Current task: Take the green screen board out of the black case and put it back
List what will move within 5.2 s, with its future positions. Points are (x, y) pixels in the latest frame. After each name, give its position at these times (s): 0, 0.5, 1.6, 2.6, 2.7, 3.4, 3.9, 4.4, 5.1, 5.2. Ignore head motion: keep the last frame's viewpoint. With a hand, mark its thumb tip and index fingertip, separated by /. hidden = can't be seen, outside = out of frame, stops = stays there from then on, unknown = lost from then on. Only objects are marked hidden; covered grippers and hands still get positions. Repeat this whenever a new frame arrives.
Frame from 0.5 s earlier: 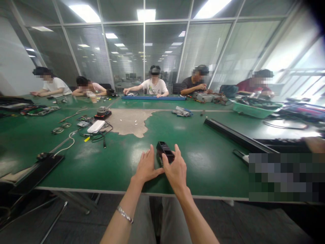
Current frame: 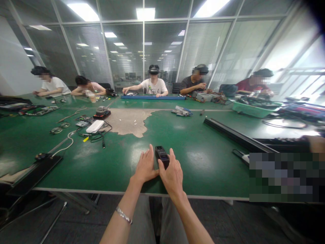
black plastic case: (162, 156) (163, 157) (163, 156) (163, 155) (164, 152) (175, 156) (175, 156) (169, 148) (163, 155) (163, 156)
left hand: (161, 169)/(152, 145) (158, 167)/(155, 152) (158, 168)/(158, 154) (160, 170)/(156, 151) (161, 170)/(156, 151) (166, 171)/(157, 152) (166, 171)/(157, 152) (165, 170)/(157, 151) (160, 170)/(154, 148) (160, 169)/(154, 147)
right hand: (162, 160)/(171, 149) (162, 163)/(172, 152) (162, 162)/(172, 151) (162, 159)/(172, 148) (163, 157)/(174, 146) (175, 161)/(185, 153) (175, 162)/(185, 152) (168, 152)/(181, 142) (162, 159)/(172, 148) (162, 160)/(172, 149)

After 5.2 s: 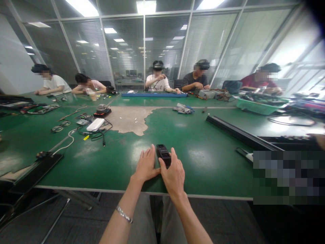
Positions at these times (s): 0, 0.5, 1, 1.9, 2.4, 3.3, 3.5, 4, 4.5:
black plastic case: (164, 155) (163, 155) (163, 155) (164, 155) (164, 155) (177, 155) stops
right hand: (163, 159)/(173, 148) (163, 161)/(173, 150) (161, 159)/(173, 148) (161, 160)/(173, 149) (162, 159)/(173, 149) (175, 160)/(187, 151) (173, 161)/(187, 151) (175, 161)/(187, 151) (176, 160)/(188, 151)

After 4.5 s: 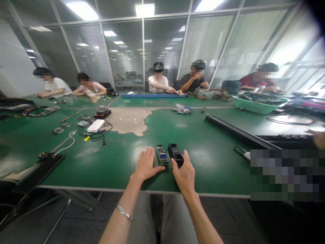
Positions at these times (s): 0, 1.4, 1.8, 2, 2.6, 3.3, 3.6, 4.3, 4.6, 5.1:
black plastic case: (176, 154) (161, 154) (162, 155) (163, 155) (163, 154) (173, 145) (176, 153) (176, 155) (177, 155) (164, 149)
left hand: (165, 168)/(155, 149) (158, 167)/(151, 144) (159, 168)/(152, 144) (160, 168)/(152, 144) (157, 166)/(153, 144) (165, 170)/(152, 144) (166, 169)/(154, 146) (166, 168)/(156, 149) (166, 167)/(156, 151) (163, 167)/(154, 147)
right hand: (174, 159)/(186, 150) (160, 161)/(170, 149) (161, 162)/(174, 151) (161, 162)/(174, 149) (161, 160)/(171, 149) (170, 152)/(185, 142) (176, 157)/(188, 148) (174, 161)/(187, 151) (176, 160)/(188, 150) (164, 155)/(176, 144)

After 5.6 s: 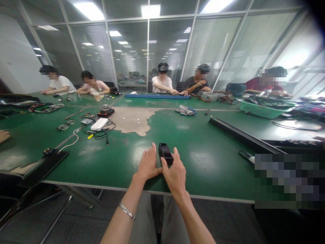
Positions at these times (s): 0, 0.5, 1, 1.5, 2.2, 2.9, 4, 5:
black plastic case: (166, 154) (166, 155) (166, 155) (166, 156) (165, 156) (164, 156) (182, 157) (170, 150)
right hand: (164, 159)/(176, 148) (165, 161)/(176, 151) (165, 162)/(173, 154) (163, 161)/(176, 151) (163, 160)/(174, 151) (162, 160)/(174, 151) (181, 160)/(194, 152) (169, 153)/(182, 144)

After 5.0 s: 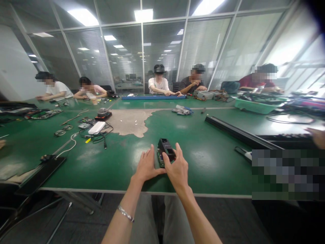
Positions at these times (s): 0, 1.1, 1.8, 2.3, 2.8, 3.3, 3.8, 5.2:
black plastic case: (167, 150) (162, 155) (162, 155) (163, 155) (163, 155) (162, 153) (179, 149) (181, 156)
left hand: (165, 171)/(153, 145) (159, 168)/(152, 145) (160, 168)/(153, 145) (160, 167)/(154, 146) (160, 167)/(155, 146) (161, 169)/(154, 145) (164, 169)/(155, 146) (166, 170)/(156, 146)
right hand: (166, 153)/(178, 143) (161, 160)/(171, 149) (161, 160)/(169, 149) (161, 160)/(173, 150) (161, 160)/(171, 150) (161, 158)/(171, 147) (178, 154)/(191, 145) (180, 161)/(194, 151)

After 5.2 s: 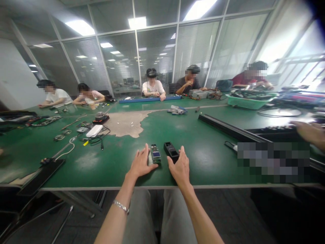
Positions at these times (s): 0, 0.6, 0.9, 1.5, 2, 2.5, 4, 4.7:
black plastic case: (171, 152) (171, 152) (171, 152) (170, 151) (168, 147) (155, 147) (154, 152) (154, 152)
left hand: (158, 165)/(148, 144) (157, 165)/(148, 144) (157, 165)/(148, 144) (157, 164)/(147, 144) (157, 165)/(147, 144) (155, 165)/(146, 143) (152, 164)/(147, 143) (151, 164)/(147, 144)
right hand: (170, 156)/(182, 146) (171, 156)/(181, 146) (170, 156)/(181, 145) (170, 156)/(179, 146) (167, 152)/(180, 143) (153, 151)/(165, 141) (153, 158)/(160, 149) (152, 157)/(162, 146)

